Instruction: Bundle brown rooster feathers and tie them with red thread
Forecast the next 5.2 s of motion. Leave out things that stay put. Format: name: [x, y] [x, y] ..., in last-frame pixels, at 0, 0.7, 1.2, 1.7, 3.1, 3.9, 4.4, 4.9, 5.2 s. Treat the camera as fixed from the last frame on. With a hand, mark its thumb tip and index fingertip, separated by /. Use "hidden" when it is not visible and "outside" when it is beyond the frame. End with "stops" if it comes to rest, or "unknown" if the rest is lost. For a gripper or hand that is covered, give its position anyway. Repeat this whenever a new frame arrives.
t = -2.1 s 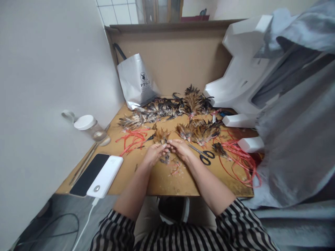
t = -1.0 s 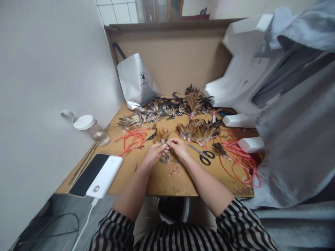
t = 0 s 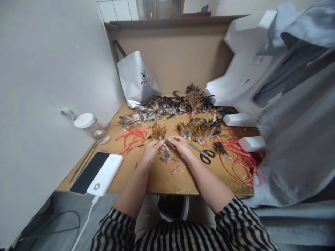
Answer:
small bundle of brown rooster feathers: [159, 133] [153, 133] [159, 135] [160, 135] [168, 139] [143, 132] [108, 143] [129, 136] [144, 131]
piece of red thread: hidden hidden hidden hidden hidden hidden [131, 139] [155, 136] [167, 136]
left hand: [164, 142]/[165, 145] [160, 139]/[160, 141] [164, 143]/[165, 143] [166, 144]/[168, 145] [167, 148]/[167, 151] [149, 138]/[152, 139] [121, 148]/[124, 145] [139, 141]/[141, 140] [152, 137]/[154, 136]
right hand: [169, 140]/[168, 140] [169, 146]/[169, 147] [169, 141]/[169, 142] [167, 141]/[167, 141] [166, 144]/[168, 146] [159, 141]/[158, 141] [130, 145]/[131, 146] [155, 136]/[156, 137] [167, 137]/[168, 138]

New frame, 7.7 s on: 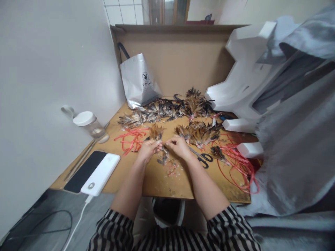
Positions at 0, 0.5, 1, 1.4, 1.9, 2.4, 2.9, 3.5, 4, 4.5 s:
small bundle of brown rooster feathers: [155, 134] [166, 138] [165, 137] [160, 143] [164, 136] [161, 144] [167, 137] [169, 137] [169, 138] [176, 136]
left hand: [161, 142]/[162, 144] [166, 147]/[165, 150] [162, 149]/[163, 152] [169, 155]/[168, 158] [164, 144]/[165, 147] [167, 153]/[168, 157] [166, 146]/[166, 150] [166, 151]/[167, 154] [166, 150]/[165, 152] [166, 148]/[167, 151]
right hand: [167, 143]/[166, 144] [169, 143]/[169, 147] [163, 148]/[164, 151] [162, 150]/[163, 152] [167, 144]/[166, 146] [165, 149]/[166, 151] [168, 149]/[167, 152] [167, 147]/[169, 147] [166, 147]/[169, 147] [173, 144]/[175, 145]

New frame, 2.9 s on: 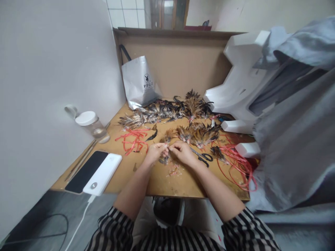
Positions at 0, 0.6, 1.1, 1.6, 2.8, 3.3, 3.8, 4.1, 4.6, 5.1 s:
small bundle of brown rooster feathers: [169, 137] [172, 137] [172, 138] [178, 136] [175, 143] stops
piece of red thread: [168, 147] [169, 147] [168, 147] [171, 146] [176, 149] [174, 151] stops
left hand: [168, 146]/[168, 150] [169, 150]/[169, 154] [169, 150]/[167, 152] [169, 148]/[169, 151] [177, 152]/[176, 150] stops
right hand: [170, 148]/[170, 152] [170, 146]/[172, 147] [169, 146]/[171, 147] [175, 144]/[177, 145] [178, 149]/[178, 151] [178, 148]/[175, 147] [177, 150]/[175, 151] [177, 149]/[176, 152] [177, 150]/[176, 151] [178, 153]/[177, 154]

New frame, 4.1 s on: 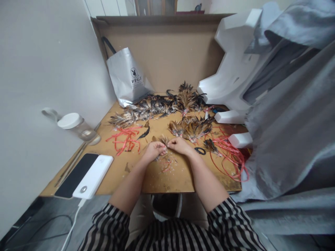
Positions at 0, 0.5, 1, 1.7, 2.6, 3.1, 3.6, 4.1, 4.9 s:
right hand: [168, 145]/[168, 148] [168, 146]/[168, 147] [169, 150]/[168, 151] [167, 148]/[165, 149] [168, 152]/[168, 152] [168, 149]/[166, 150] stops

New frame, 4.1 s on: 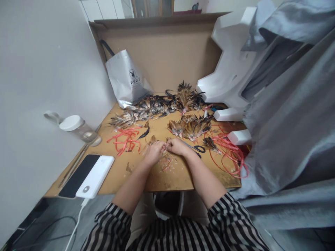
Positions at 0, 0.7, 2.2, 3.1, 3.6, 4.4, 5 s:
small bundle of brown rooster feathers: [166, 143] [164, 146] [171, 133] [163, 133] [159, 137] [157, 135] [161, 134]
right hand: [167, 148]/[167, 149] [167, 147]/[166, 147] [169, 137]/[168, 138] [163, 139]/[166, 141] stops

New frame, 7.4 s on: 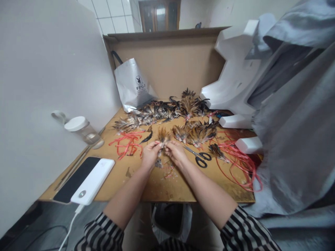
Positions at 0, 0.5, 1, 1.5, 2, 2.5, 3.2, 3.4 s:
small bundle of brown rooster feathers: [163, 136] [165, 137] [161, 138] [159, 138] [164, 135] [163, 137] [188, 133] [189, 133]
right hand: [165, 143]/[168, 146] [165, 145]/[168, 147] [163, 144]/[166, 147] [162, 146]/[164, 147] [163, 143]/[165, 144] [164, 144]/[167, 145] [192, 139]/[190, 141] [192, 141]/[191, 143]

